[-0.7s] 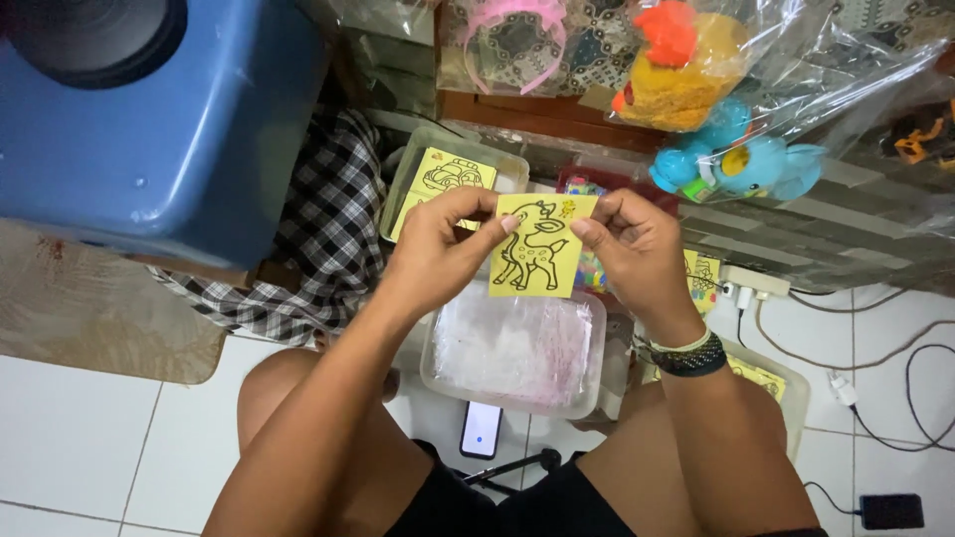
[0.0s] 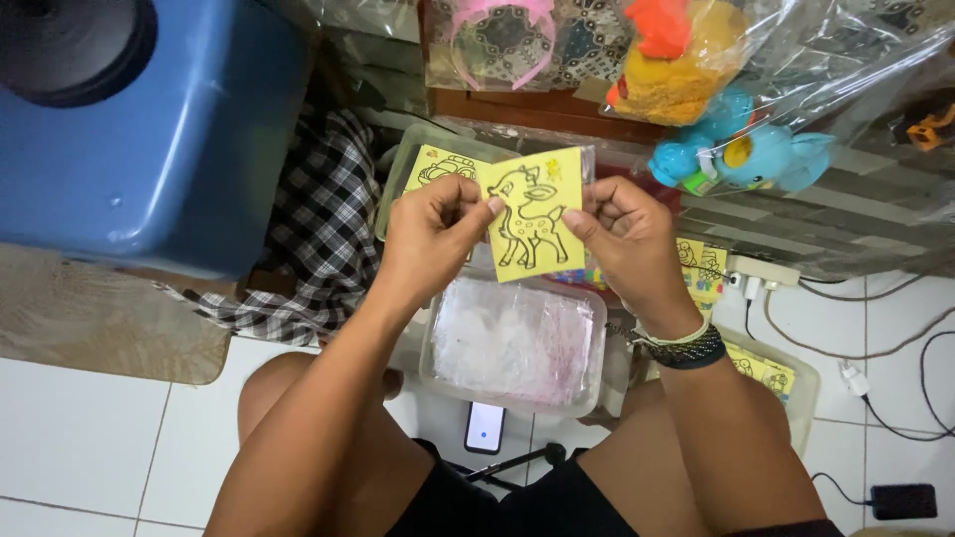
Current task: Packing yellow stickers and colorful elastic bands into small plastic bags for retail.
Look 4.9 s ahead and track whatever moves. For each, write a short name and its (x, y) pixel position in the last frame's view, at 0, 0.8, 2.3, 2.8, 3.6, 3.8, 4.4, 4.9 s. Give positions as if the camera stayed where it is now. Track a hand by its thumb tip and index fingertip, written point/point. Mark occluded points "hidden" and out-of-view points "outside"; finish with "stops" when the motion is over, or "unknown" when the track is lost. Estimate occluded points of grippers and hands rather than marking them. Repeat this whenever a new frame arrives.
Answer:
yellow deer sticker card: (534, 215) (580, 241) (567, 189) (556, 232) (524, 274) (509, 268) (503, 263) (519, 270)
small clear plastic bag: (542, 212) (587, 237) (572, 187) (560, 227) (526, 269) (511, 262) (505, 256) (522, 265)
small pack of colorful bands: hidden hidden hidden hidden hidden hidden (632, 206) (577, 219)
left hand: (494, 205)/(487, 217) (534, 270)/(533, 257) (527, 242)/(525, 225) (529, 264)/(544, 220) (518, 234)/(526, 228) (504, 224)/(506, 217) (509, 223)/(507, 216) (523, 241)/(518, 238)
right hand: (566, 212)/(573, 205) (619, 232)/(624, 234) (593, 207)/(592, 199) (586, 210)/(592, 186) (595, 203)/(603, 179) (589, 234)/(585, 224) (625, 221)/(630, 216) (568, 238)/(581, 231)

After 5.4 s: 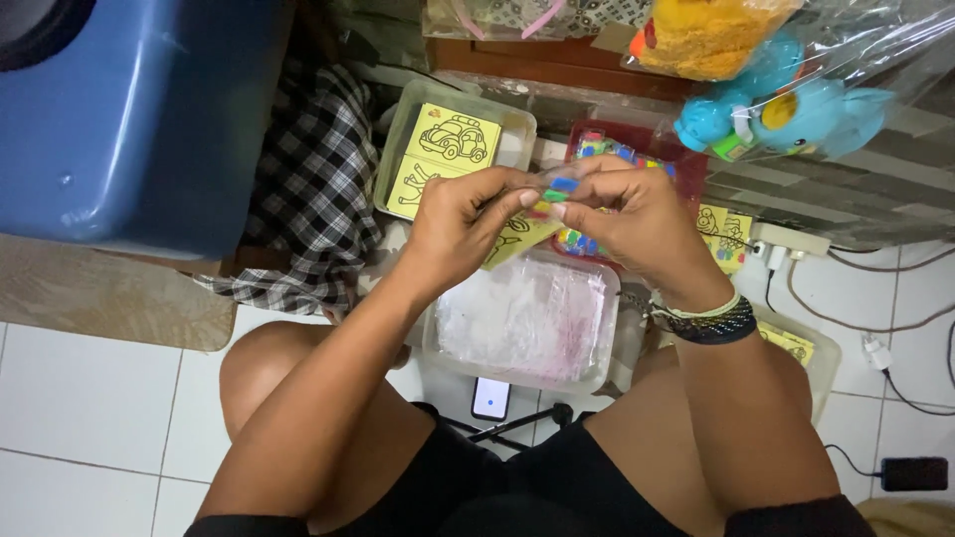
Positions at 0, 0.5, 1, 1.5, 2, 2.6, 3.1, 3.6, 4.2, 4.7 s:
yellow deer sticker card: (518, 234) (521, 218) (529, 210) (546, 214) (526, 201) (541, 197) (572, 143) (578, 138) (626, 159) (850, 280)
small clear plastic bag: (522, 225) (526, 206) (531, 206) (547, 208) (526, 200) (541, 197) (575, 143) (581, 138) (626, 159) (850, 280)
small pack of colorful bands: (555, 194) (501, 243) (516, 242) (526, 248) (509, 237) (528, 236) (547, 201) (548, 194) (608, 214) (804, 307)
left hand: (531, 195)/(542, 189) (517, 170)/(537, 158) (509, 169)/(528, 171) (542, 200)/(552, 147) (515, 176)/(527, 143) (510, 185)/(512, 181) (521, 213)/(536, 169) (511, 205)/(536, 176) (496, 269)/(498, 237) (463, 306)/(485, 271)
right hand: (556, 216)/(566, 217) (575, 187)/(577, 172) (582, 173)/(581, 175) (618, 141)/(606, 172) (561, 180)/(563, 141) (592, 156)/(599, 163) (608, 137)/(621, 141) (618, 134)/(627, 141) (678, 154)/(681, 162) (875, 325)/(899, 302)

